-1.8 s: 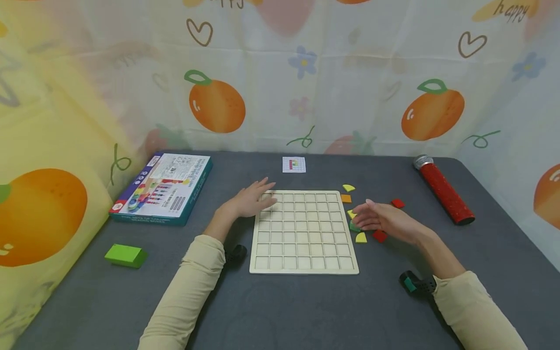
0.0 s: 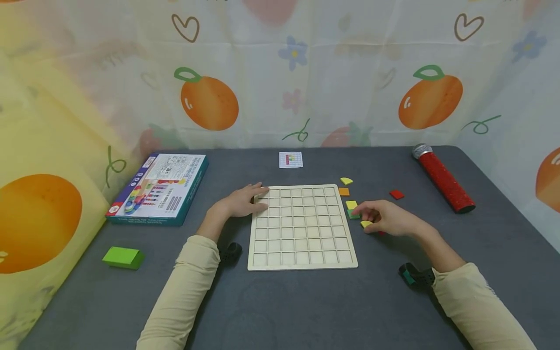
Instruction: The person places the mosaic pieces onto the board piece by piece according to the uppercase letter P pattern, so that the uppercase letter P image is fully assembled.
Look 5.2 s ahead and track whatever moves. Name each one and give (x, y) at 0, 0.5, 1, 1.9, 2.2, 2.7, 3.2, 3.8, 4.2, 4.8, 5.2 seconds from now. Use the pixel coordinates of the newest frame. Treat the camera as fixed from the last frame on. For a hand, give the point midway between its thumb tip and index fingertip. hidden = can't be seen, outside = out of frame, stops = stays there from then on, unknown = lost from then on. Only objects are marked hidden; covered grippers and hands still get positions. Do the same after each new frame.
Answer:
yellow quarter-circle mosaic piece: (366, 224) (368, 216) (364, 210) (340, 196) (333, 194) (323, 193) (319, 192) (317, 192) (314, 192) (312, 193) (309, 197)
right hand: (352, 222) (356, 218) (354, 212) (334, 196) (327, 193) (317, 193) (313, 191) (312, 191) (310, 191) (307, 191) (305, 195)

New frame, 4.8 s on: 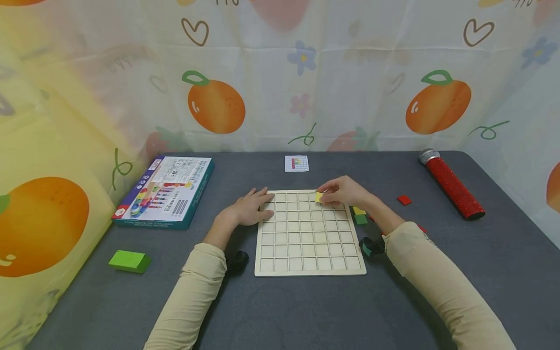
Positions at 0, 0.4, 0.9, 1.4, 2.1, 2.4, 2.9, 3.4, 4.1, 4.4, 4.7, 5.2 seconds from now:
right hand: (313, 196) (311, 199) (309, 202) (308, 203) (309, 201) (311, 195) (328, 176) (339, 172) (343, 175) (342, 180) (342, 187) (343, 193)

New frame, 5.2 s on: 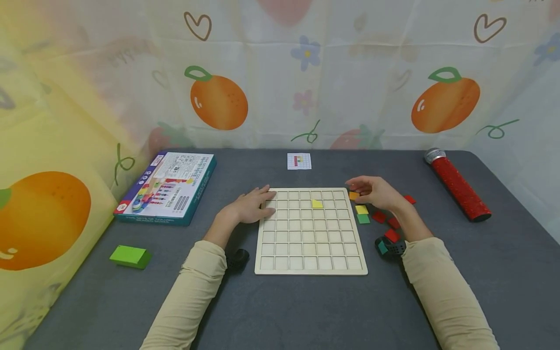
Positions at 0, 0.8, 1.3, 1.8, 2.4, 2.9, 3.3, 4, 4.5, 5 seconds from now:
orange square mosaic piece: (353, 195) (355, 195) (354, 190) (344, 190) (331, 194) (316, 198) (312, 200) (307, 203) stops
right hand: (346, 192) (345, 193) (344, 190) (338, 188) (327, 192) (312, 196) (307, 197) (303, 200) stops

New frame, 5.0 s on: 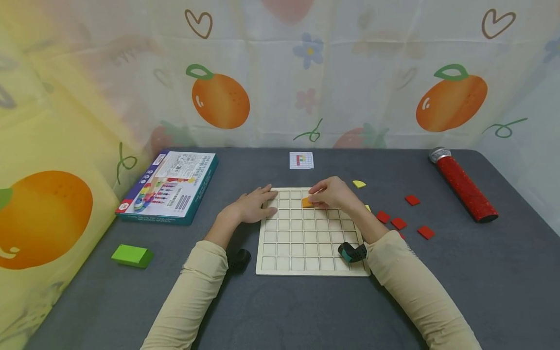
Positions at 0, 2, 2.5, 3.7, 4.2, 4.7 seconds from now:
right hand: (303, 197) (342, 174) (352, 176) (364, 184) (366, 197) (369, 210)

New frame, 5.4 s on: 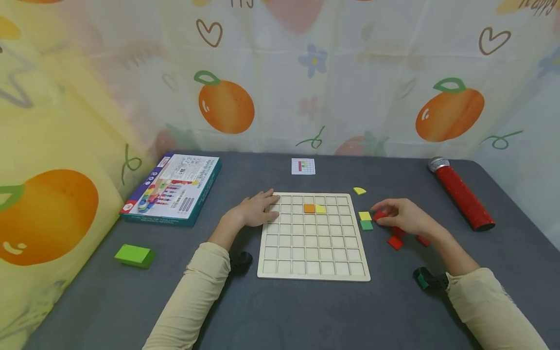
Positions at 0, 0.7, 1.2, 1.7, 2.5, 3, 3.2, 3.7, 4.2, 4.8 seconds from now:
red square mosaic piece: (380, 216) (356, 206) (341, 202) (322, 204) (300, 207) stops
right hand: (368, 216) (349, 205) (335, 199) (316, 201) (295, 204) (293, 205) (292, 205) (291, 204) (292, 199) (302, 200)

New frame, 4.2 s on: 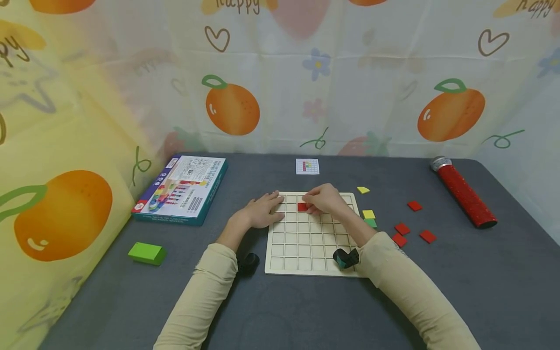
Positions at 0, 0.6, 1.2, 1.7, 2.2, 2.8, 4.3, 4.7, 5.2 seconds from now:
red square mosaic piece: (403, 229) (403, 229) (403, 229) (403, 229) (403, 229) (403, 229) (396, 183) (375, 192) (350, 202)
right hand: (297, 198) (308, 199) (352, 193) (371, 201) (383, 215) (386, 224) (389, 181) (370, 190) (346, 199)

